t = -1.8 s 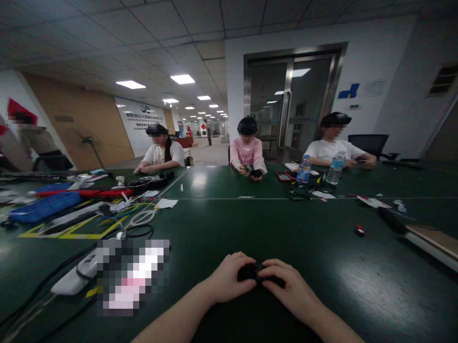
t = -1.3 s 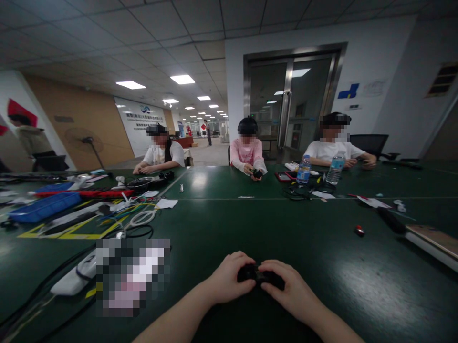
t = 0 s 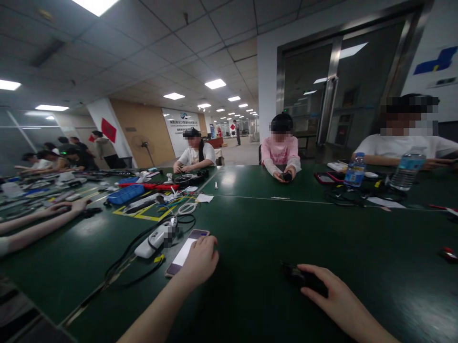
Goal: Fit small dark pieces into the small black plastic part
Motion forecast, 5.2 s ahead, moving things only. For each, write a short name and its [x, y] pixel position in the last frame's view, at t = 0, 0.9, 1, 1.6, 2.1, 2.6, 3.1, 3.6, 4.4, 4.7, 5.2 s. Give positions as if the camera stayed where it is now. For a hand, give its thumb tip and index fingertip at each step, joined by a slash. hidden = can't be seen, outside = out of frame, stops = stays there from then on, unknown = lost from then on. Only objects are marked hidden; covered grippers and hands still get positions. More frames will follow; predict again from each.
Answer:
left hand: [214, 250]/[218, 244] [183, 241]/[196, 237] [184, 241]/[197, 236] [281, 279]/[284, 258] [286, 289]/[290, 267] [286, 289]/[291, 267] [287, 290]/[291, 269] stops
right hand: [306, 288]/[298, 268] [305, 287]/[298, 268] [304, 285]/[298, 267] [304, 285]/[296, 271] [298, 285]/[292, 275] [301, 291]/[294, 277] stops

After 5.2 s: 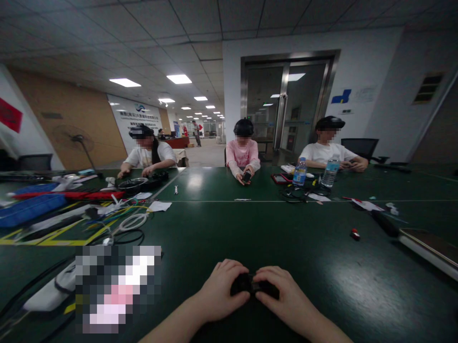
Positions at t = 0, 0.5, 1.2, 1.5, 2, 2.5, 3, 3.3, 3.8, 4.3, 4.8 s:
small dark piece: [255, 286] [255, 286] [255, 286] [255, 286] [255, 286] [256, 286] [255, 285] [268, 261] [275, 257] stops
right hand: [259, 295]/[252, 284] [260, 295]/[253, 284] [259, 295]/[252, 284] [259, 295]/[253, 284] [259, 294]/[252, 283] [259, 294]/[253, 284] [258, 295]/[252, 284] [268, 266]/[265, 261] [276, 259]/[274, 253] stops

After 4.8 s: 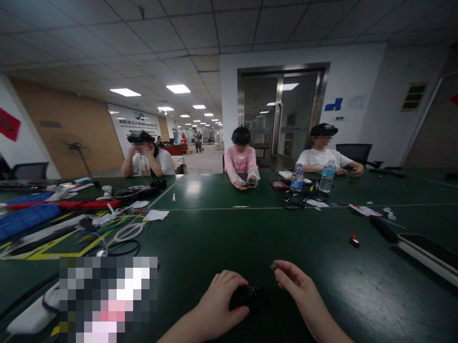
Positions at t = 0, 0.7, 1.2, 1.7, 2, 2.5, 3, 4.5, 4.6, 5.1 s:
small dark piece: [273, 266] [274, 266] [271, 270] [258, 290] [253, 300] [254, 296] [254, 295] stops
left hand: [244, 314]/[251, 287] [244, 313]/[251, 288] [245, 316]/[251, 289] [246, 316]/[250, 288] [246, 314]/[251, 288] [246, 312]/[250, 288] [245, 311]/[250, 278] [243, 303]/[245, 287] [244, 303]/[245, 286] [245, 301]/[256, 288]
right hand: [276, 270]/[271, 263] [276, 271]/[273, 262] [272, 272]/[268, 265] [262, 296]/[256, 287] [259, 310]/[250, 298] [264, 314]/[252, 286] [262, 308]/[253, 288] [264, 304]/[261, 289] stops

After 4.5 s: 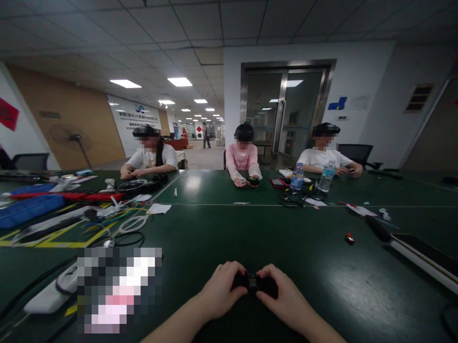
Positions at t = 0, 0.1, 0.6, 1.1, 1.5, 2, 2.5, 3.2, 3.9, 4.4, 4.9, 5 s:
left hand: [242, 293]/[245, 279] [243, 293]/[245, 278] [244, 292]/[255, 279] [243, 293]/[248, 271] [244, 293]/[249, 272] [242, 299]/[249, 280] [244, 299]/[249, 273] stops
right hand: [262, 294]/[259, 281] [261, 293]/[258, 280] [261, 291]/[258, 279] [261, 292]/[256, 279] [256, 292]/[250, 281] [256, 297]/[251, 287] [258, 296]/[251, 287] [257, 297]/[251, 286] [259, 297]/[252, 286] [258, 296]/[252, 286] [257, 292]/[252, 283] [258, 288]/[253, 279]

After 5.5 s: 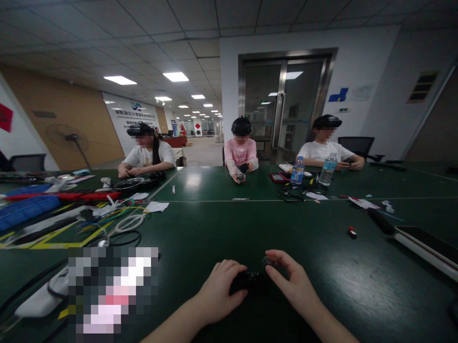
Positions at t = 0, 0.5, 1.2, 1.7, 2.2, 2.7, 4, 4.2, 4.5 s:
small dark piece: [266, 261] [273, 255] [264, 261] [254, 285] stops
left hand: [242, 295]/[249, 272] [242, 295]/[249, 270] [242, 296]/[249, 272] [243, 296]/[249, 272] [241, 296]/[249, 275] [242, 299]/[247, 270] [251, 295]/[252, 278] [250, 298]/[251, 276] [249, 301]/[252, 275]
right hand: [268, 266]/[264, 255] [275, 257]/[271, 249] [265, 266]/[261, 258] [257, 293]/[248, 283] [261, 297]/[250, 272] [261, 293]/[252, 275] [259, 277]/[250, 276] [256, 291]/[250, 280] [256, 293]/[250, 283]

